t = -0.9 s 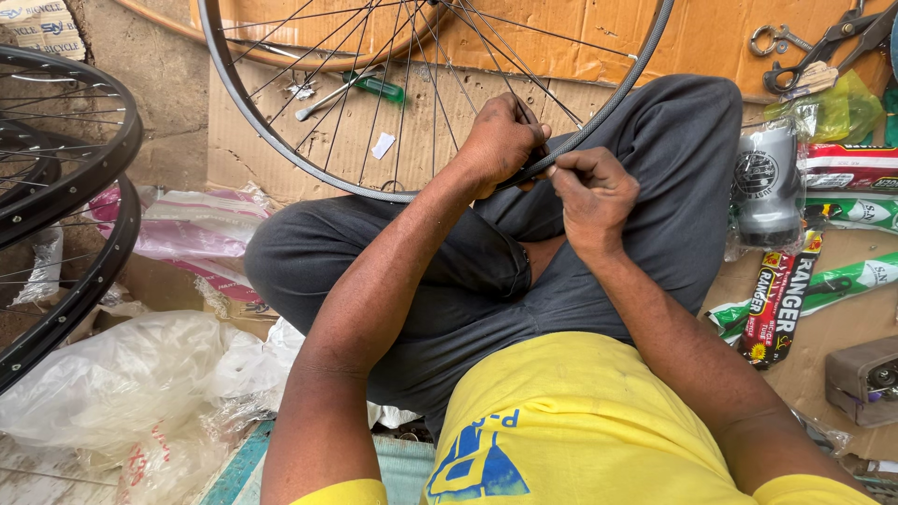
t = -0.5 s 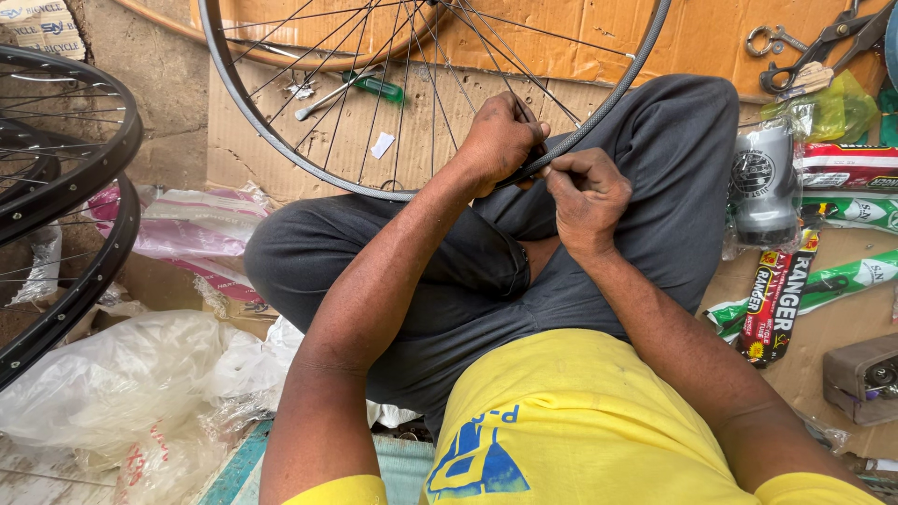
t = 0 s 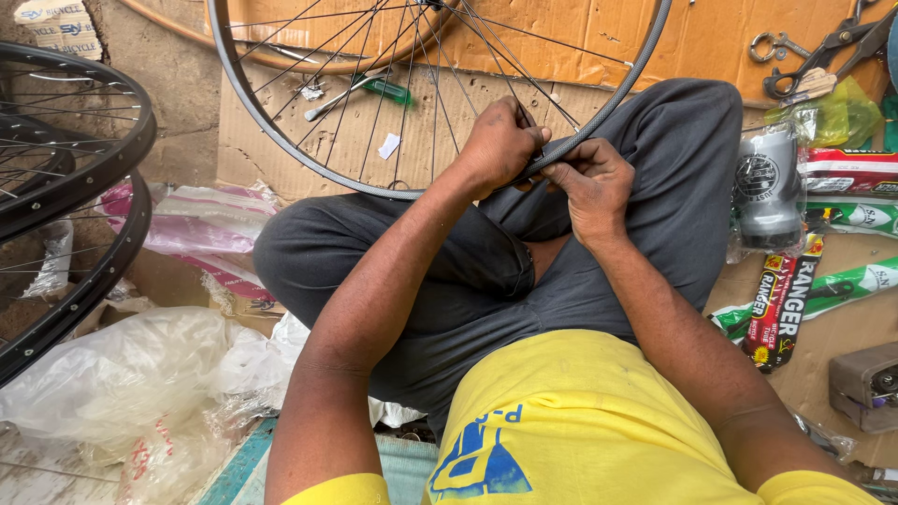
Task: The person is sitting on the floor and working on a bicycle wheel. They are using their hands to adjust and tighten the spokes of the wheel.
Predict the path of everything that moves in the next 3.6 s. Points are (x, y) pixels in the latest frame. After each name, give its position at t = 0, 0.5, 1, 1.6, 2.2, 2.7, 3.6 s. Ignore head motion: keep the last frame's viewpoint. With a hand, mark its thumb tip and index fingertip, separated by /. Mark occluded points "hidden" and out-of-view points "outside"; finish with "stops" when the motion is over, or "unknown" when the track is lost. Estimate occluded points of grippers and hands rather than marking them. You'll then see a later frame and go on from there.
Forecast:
gray-rimmed spoked bicycle wheel: (438, 35) (441, 17) (439, 2) (440, 10) (441, 17) (439, 23) (432, 6)
left hand: (550, 126)/(530, 134) (530, 143)/(516, 147) (552, 148)/(542, 150) (546, 142)/(524, 147) (540, 135)/(519, 145) (540, 146)/(517, 154) (542, 129)/(512, 114)
right hand: (550, 162)/(561, 156) (546, 168)/(556, 162) (547, 162)/(554, 158) (548, 163)/(554, 158) (544, 165)/(553, 159) (543, 170)/(551, 164) (528, 178)/(532, 173)

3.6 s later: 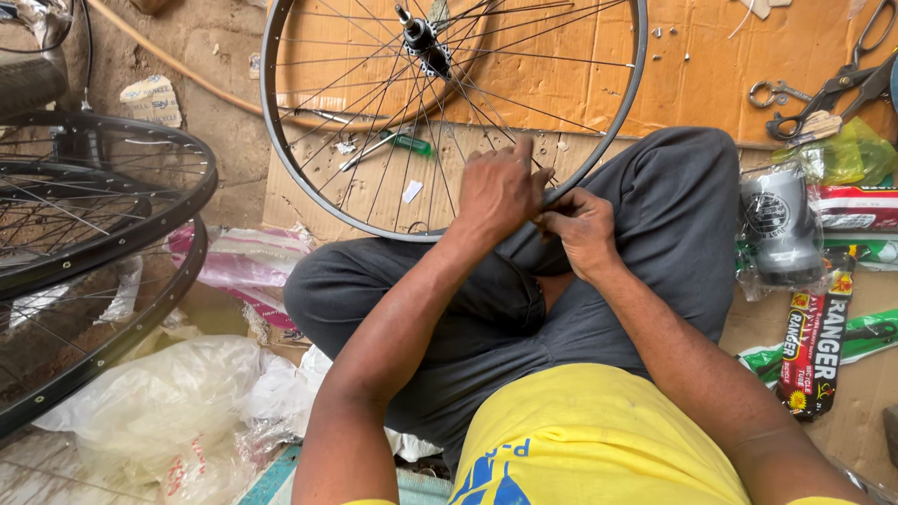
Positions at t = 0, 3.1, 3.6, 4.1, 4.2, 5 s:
gray-rimmed spoked bicycle wheel: (449, 70) (451, 38) (465, 40) (469, 47) (467, 50) (463, 55)
small silver spoke nipple: hidden hidden (676, 46) (650, 85) (644, 94) (589, 178)
left hand: (548, 170)/(522, 158) (560, 177)/(558, 182) (571, 162)/(566, 174) (574, 157)/(570, 172) (573, 157)/(570, 171) (579, 152)/(576, 165)
right hand: (540, 215)/(543, 210) outside (684, 47)/(689, 37) (682, 35)/(697, 33) (713, 30)/(726, 29) (592, 180)/(597, 176)

